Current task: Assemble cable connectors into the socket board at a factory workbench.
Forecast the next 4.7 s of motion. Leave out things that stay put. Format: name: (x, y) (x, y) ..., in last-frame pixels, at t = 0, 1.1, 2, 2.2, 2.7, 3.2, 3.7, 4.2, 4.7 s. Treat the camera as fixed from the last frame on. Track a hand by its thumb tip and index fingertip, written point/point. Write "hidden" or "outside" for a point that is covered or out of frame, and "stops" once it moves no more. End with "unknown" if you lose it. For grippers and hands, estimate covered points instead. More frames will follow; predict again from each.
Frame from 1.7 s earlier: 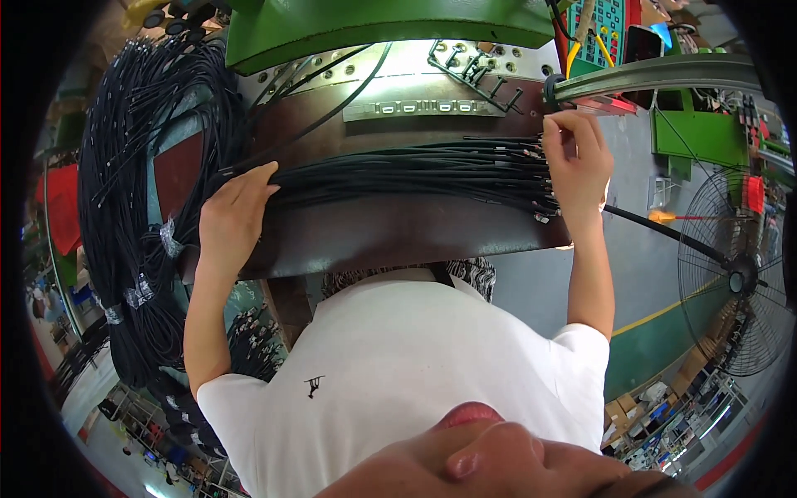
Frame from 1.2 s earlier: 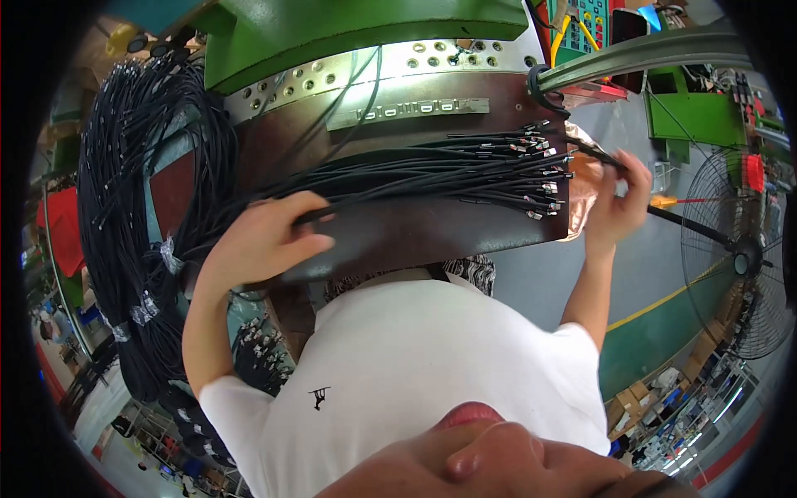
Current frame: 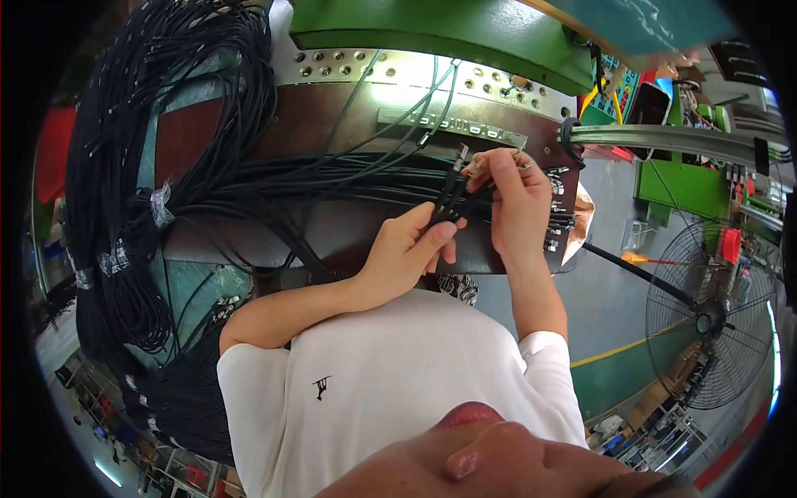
metal socket bar: (453, 126) (461, 151) (467, 158) stops
bunch of black cables with metal plugs: (448, 199) (407, 175) (411, 186) (377, 182) (439, 199) (435, 204) (457, 211) (437, 224) (452, 226)
left hand: (452, 225)/(460, 227) (409, 184)/(429, 186) (434, 203)/(430, 214) (397, 192)/(408, 192) (444, 212)/(470, 241) (407, 175)/(450, 186) (449, 217)/(448, 251) (373, 232)/(363, 247) (401, 269)/(401, 260)
right hand: (495, 156)/(473, 156) (457, 158)/(459, 151) (472, 186)/(467, 176) (499, 153)/(501, 144) (478, 176)/(477, 161) (491, 167)/(499, 161) (509, 189)/(502, 174) (465, 216)/(480, 208) (545, 179)/(539, 163)

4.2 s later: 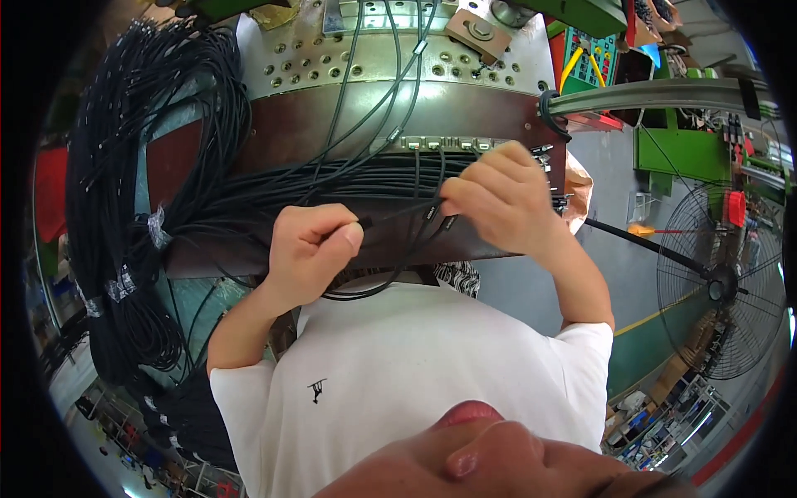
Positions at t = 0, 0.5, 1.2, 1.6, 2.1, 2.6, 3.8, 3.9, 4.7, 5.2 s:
metal socket bar: (451, 144) (451, 144) (451, 144) (451, 144) (451, 144) (451, 144) (407, 22) (406, 30) hidden hidden
metal socket bar: (394, 14) (394, 14) (394, 14) (394, 14) (397, 14) (384, 86) (396, 87) stops
bunch of black cables with connectors: (400, 77) (400, 77) (400, 77) (419, 65) (398, 103) (171, 110) hidden hidden hidden hidden
bunch of black cables with metal plugs: (417, 214) (435, 215) (446, 208) (446, 208) (446, 208) (446, 208) (407, 72) (408, 77) (392, 80) (392, 80)
black plastic molding runner: hidden hidden hidden hidden (400, 10) (391, 95) (403, 77) stops
left hand: (351, 230)/(345, 245) (384, 263)/(382, 254) (391, 157)/(394, 151) (413, 29)/(436, 47) (390, 77)/(421, 104) (120, 140)/(150, 150) (373, 10)/(365, 10) (360, 15)/(351, 16) (307, 303)/(305, 291) (298, 256)/(296, 245)
right hand: (443, 202)/(457, 193) (528, 156)/(517, 140) (489, 157)/(496, 150) (486, 82)/(476, 62) (421, 16)/(430, 4) (430, 107)/(430, 76) (439, 20)/(432, 8) (440, 21)/(440, 12) (577, 226)/(589, 211) (504, 240)/(507, 228)

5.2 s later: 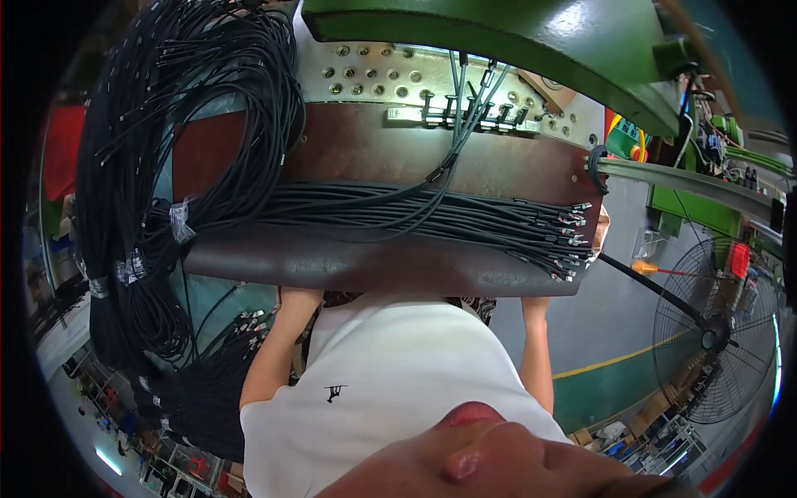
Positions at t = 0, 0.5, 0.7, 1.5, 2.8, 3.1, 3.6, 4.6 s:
metal socket bar: (463, 118) (463, 118) (463, 118) (463, 118) (463, 118) (462, 122) (487, 197) (487, 197)
bunch of black cables with metal plugs: hidden hidden hidden (633, 247) (464, 218) (459, 213) (467, 223) (440, 208)
left hand: (322, 261)/(320, 248) (339, 278)/(336, 262) (399, 334)/(411, 303) (341, 205)/(343, 180) (464, 236)/(480, 232) (467, 231)/(484, 239) (471, 231)/(479, 254) (443, 225)/(461, 224)
right hand: (523, 270)/(528, 258) (545, 269)/(555, 256) (612, 243)/(621, 229) (618, 247)/(642, 246) (484, 225)/(463, 206) (482, 137)/(489, 115) (496, 219)/(493, 215) (495, 195)/(490, 183)

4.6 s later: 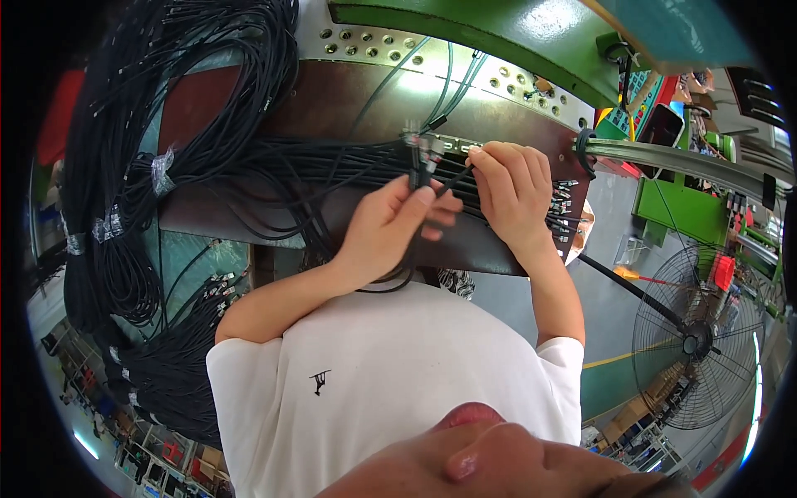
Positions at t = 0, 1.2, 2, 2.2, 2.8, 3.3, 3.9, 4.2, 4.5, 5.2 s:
bunch of black cables with metal plugs: (422, 172) (433, 179) (438, 200) (442, 201) (451, 182) (305, 142) (358, 186) (407, 191) (443, 219) (418, 282)
left hand: (424, 188)/(443, 191) (442, 184)/(463, 210) (452, 216)/(455, 229) (457, 216)/(459, 232) (465, 211)/(470, 210) (290, 118)/(365, 140) (408, 191)/(434, 185) (421, 196)/(445, 211) (462, 232)/(469, 255) (434, 293)/(420, 274)
right hand: (480, 164)/(475, 149) (460, 176)/(457, 154) (513, 148)/(520, 140) (493, 163)/(493, 153) (485, 165)/(479, 143) (507, 157)/(505, 140) (475, 155)/(479, 148) (477, 153)/(474, 141) (472, 206)/(466, 189) (570, 243)/(574, 229)

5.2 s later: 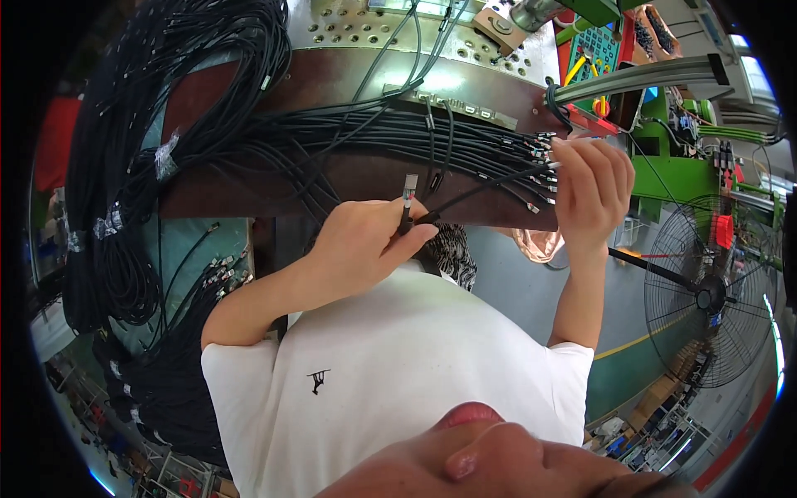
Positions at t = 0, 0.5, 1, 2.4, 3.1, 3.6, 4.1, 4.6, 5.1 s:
bunch of black cables with metal plugs: (413, 219) (420, 232) (429, 172) (388, 165) (429, 164) (459, 209) (439, 189) (427, 200) (434, 185)
left hand: (431, 231)/(416, 219) (417, 243)/(414, 221) (368, 226)/(372, 169) (273, 145)/(273, 131) (280, 151)/(279, 145) (471, 249)/(465, 258) (378, 217)/(367, 212) (361, 215)/(323, 229) (365, 211)/(329, 224)
right hand: (554, 164)/(552, 141) (476, 217)/(478, 204) (596, 171)/(600, 166) (306, 150)/(307, 124) (522, 173)/(534, 167) (515, 241)/(525, 218) (522, 203)/(536, 173) (445, 226)/(462, 218) (573, 175)/(575, 174)

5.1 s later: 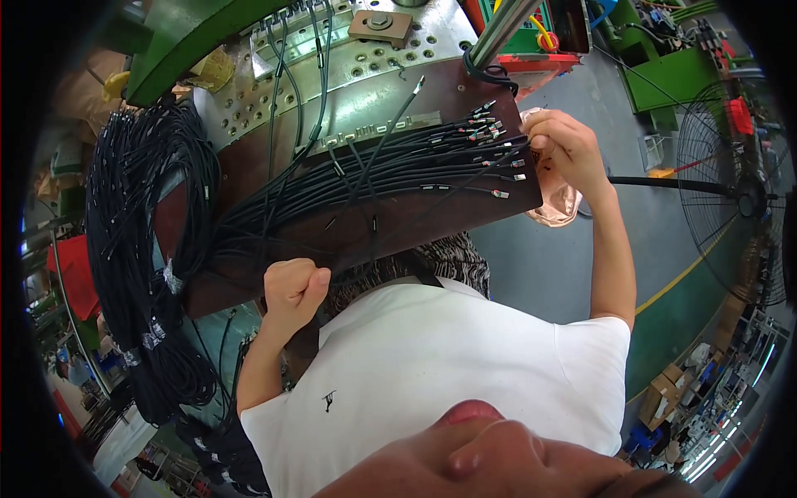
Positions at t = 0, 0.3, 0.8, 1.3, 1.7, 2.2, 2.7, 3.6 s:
bunch of black cables with metal plugs: (376, 224) (372, 225) (336, 222) (305, 230) (314, 248) (319, 240) (368, 231) (472, 169)
left hand: (328, 270)/(305, 291) (334, 257)/(327, 260) (274, 234)/(268, 226) (257, 232)/(250, 215) (266, 228)/(262, 216) (257, 227)/(253, 225) (254, 227)/(252, 225) (451, 174)/(442, 163)
right hand: (531, 139)/(534, 136) (438, 141)/(430, 119) (354, 172)/(349, 162) (248, 243)/(242, 230) (281, 218)/(285, 210) (284, 227)/(286, 218) (434, 160)/(435, 153) (496, 165)/(506, 147)

